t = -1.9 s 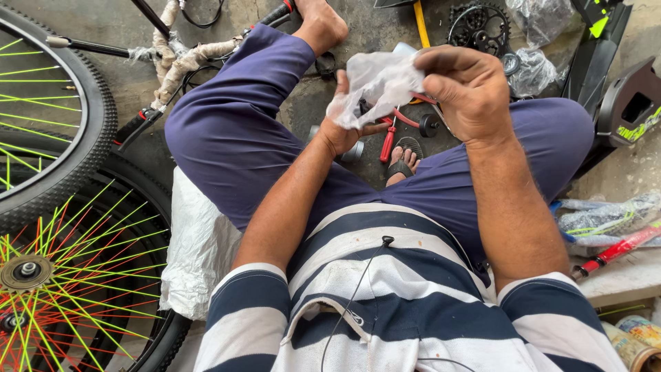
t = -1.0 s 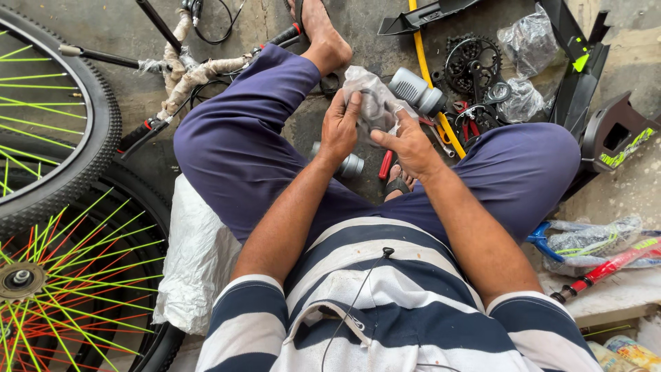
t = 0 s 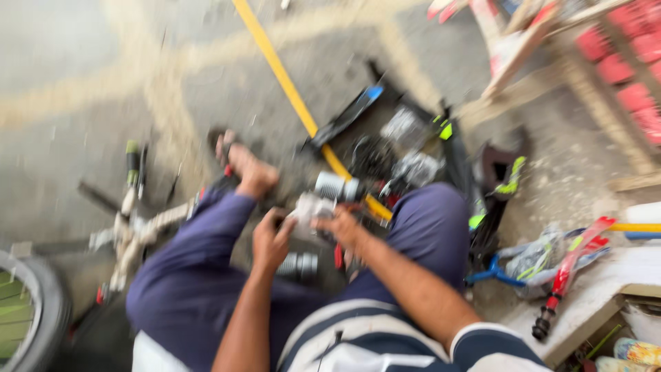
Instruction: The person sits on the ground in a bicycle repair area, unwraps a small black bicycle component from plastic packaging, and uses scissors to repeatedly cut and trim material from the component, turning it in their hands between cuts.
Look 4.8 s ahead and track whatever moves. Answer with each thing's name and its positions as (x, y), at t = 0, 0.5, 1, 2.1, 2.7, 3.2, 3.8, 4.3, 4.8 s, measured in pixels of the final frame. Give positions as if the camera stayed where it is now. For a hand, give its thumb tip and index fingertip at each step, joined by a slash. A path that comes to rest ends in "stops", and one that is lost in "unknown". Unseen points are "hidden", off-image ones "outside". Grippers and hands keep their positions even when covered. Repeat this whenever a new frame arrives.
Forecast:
small translucent plastic bag: (310, 214) (286, 210) (265, 207) outside hidden hidden hidden hidden hidden
small black plastic bracket: (323, 220) (327, 234) hidden (324, 251) stops
grey plastic water bottle: (296, 265) (296, 265) (296, 265) (296, 265) (296, 265) (286, 267) (303, 197) (306, 200) (298, 271)
left hand: (297, 213)/(291, 213) (237, 196)/(240, 202) (231, 199)/(234, 202) outside outside outside outside (42, 341)/(13, 329) (227, 169)/(208, 165)
right hand: (304, 219)/(298, 203) (303, 230)/(294, 221) (302, 256)/(308, 229) (280, 221)/(269, 220) (313, 215)/(312, 201) (305, 285)/(289, 278) (302, 229)/(296, 206) (305, 232)/(297, 211) (310, 299)/(302, 283)

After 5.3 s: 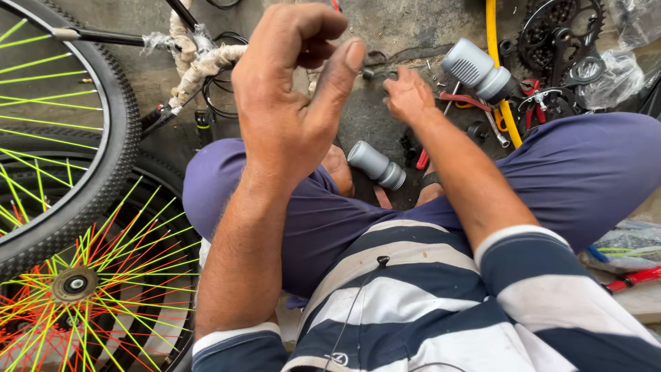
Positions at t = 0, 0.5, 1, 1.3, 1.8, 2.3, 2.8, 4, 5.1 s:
black plastic clamp with strap: (376, 67) (417, 90) (477, 125) (491, 132) (482, 137) (485, 131) (440, 70) (430, 58) (439, 48)
left hand: (358, 44)/(336, 35) (427, 51)/(402, 29) (464, 145)/(484, 104) (472, 156)/(490, 107) (470, 123)/(488, 118) (472, 136)/(481, 124) (459, 80)/(449, 39) (432, 66)/(429, 66) (466, 67)/(447, 28)
right hand: (382, 96)/(379, 81) (428, 105)/(431, 87) (493, 134)/(507, 103) (502, 137)/(519, 109) (501, 140)/(512, 116) (514, 117)/(515, 114) (432, 119)/(444, 104) (463, 90)/(464, 85) (441, 112)/(447, 95)

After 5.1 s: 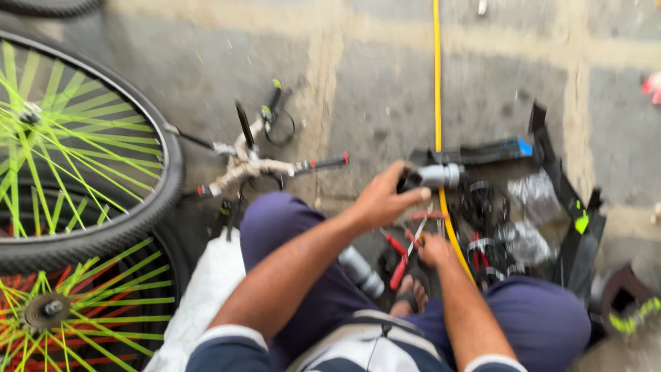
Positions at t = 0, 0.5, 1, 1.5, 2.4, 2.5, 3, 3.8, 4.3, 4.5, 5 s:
black plastic clamp with strap: (409, 180) (389, 179) (404, 181) (405, 201) (404, 190) (407, 197) (412, 209) (406, 184) (420, 196) (422, 208) (422, 213)
orange-handled scissors: hidden hidden (437, 264) (467, 169) (416, 183) (420, 191) (431, 223) (419, 230) (476, 227) (467, 229) (484, 234)
left hand: (425, 194)/(414, 174) (406, 187)/(389, 176) (423, 196)/(407, 182) (425, 220)/(425, 183) (427, 210)/(427, 185) (426, 220)/(415, 202) (428, 226)/(427, 205) (430, 201)/(427, 174) (429, 211)/(439, 182) (427, 219)/(436, 194) (421, 226)/(434, 204)
right hand: (410, 243)/(414, 233) (411, 229)/(417, 223) (422, 242)/(426, 236) (466, 198)/(475, 194) (435, 225)/(441, 211) (465, 218)/(468, 211) (461, 216)/(468, 212) (416, 268)/(408, 225) (451, 258)/(474, 225) (462, 254)/(486, 220) (504, 262)/(502, 229)

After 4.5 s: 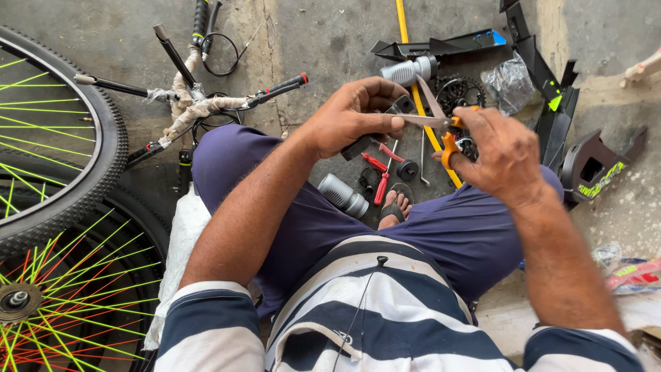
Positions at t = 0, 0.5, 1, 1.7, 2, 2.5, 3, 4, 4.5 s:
black plastic clamp with strap: (393, 112) (393, 117) (391, 132) (394, 137) (393, 133) (379, 110) (382, 116) (359, 132) (349, 105)
orange-handled scissors: (442, 125) (460, 127) (462, 136) (460, 150) (461, 146) (430, 168) (412, 166) (390, 159) (407, 127)
left hand: (399, 121)/(406, 93) (393, 130)/(405, 105) (393, 143)/(406, 125) (394, 145)/(405, 133) (393, 143)/(405, 126) (400, 120)/(404, 105) (404, 129)/(407, 117) (386, 133)/(384, 116) (373, 103)/(366, 91)
right hand: (440, 153)/(461, 111) (482, 152)/(479, 117) (492, 149)/(488, 126) (482, 173)/(484, 140) (484, 173)/(485, 143) (436, 206)/(420, 184) (438, 200)/(396, 182) (413, 196)/(371, 146) (402, 140)/(386, 137)

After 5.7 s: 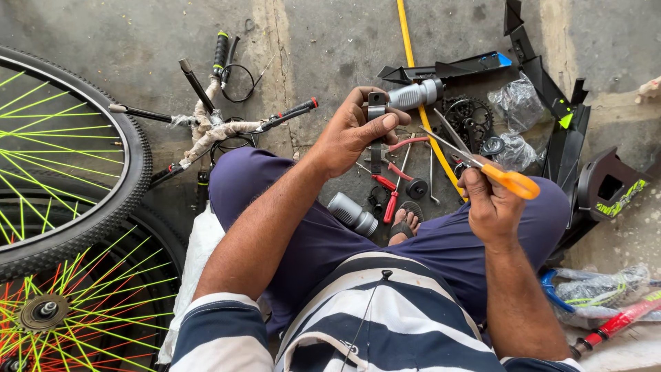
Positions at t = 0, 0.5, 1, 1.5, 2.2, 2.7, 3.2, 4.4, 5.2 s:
black plastic clamp with strap: (377, 110) (378, 117) (378, 121) (379, 124) (376, 130) (377, 135) (371, 134) (371, 141) (388, 134)
orange-handled scissors: (479, 165) (445, 162) (434, 158) (433, 160) (429, 166) (427, 171) (418, 168) (412, 176) (434, 173)
left hand: (391, 117)/(389, 95) (400, 134)/(390, 102) (401, 136)/(391, 107) (401, 136)/(391, 109) (397, 144)/(389, 115) (387, 148)/(383, 122) (382, 147)/(376, 121) (378, 153)/(371, 133) (403, 149)/(398, 117)
right hand: (469, 172)/(467, 160) (452, 176)/(451, 146) (438, 174)/(435, 145) (439, 175)/(435, 147) (441, 182)/(428, 152) (425, 185)/(420, 162) (415, 179)/(411, 162) (424, 189)/(408, 160) (439, 191)/(431, 180)

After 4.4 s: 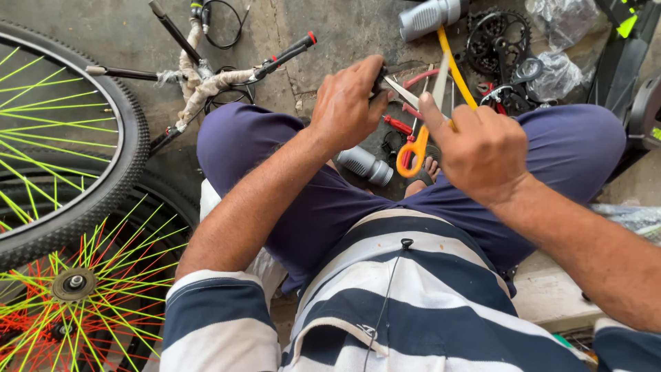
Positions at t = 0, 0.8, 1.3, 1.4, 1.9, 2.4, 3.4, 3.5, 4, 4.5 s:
black plastic clamp with strap: (379, 81) (398, 69) (398, 68) (399, 67) (398, 74) (393, 74) (399, 80) (399, 80) (399, 81) (400, 74)
orange-handled scissors: (430, 119) (455, 112) (486, 107) (482, 106) (451, 95) (451, 109) (450, 121) (454, 122) (447, 122) (452, 119)
left hand: (388, 94)/(379, 70) (417, 86)/(411, 46) (409, 76)/(416, 47) (412, 78)/(419, 46) (417, 92)/(418, 58) (406, 91)/(403, 55) (406, 91)/(402, 60) (405, 92)/(403, 62) (403, 95)/(401, 62) (406, 86)/(405, 54)
right hand: (443, 133)/(424, 100) (462, 134)/(452, 122) (493, 130)/(495, 111) (491, 129)/(497, 110) (475, 133)/(478, 109) (464, 127)/(465, 116) (452, 144)/(458, 135) (457, 146)/(457, 132) (456, 149)/(454, 131) (465, 127)/(475, 124)

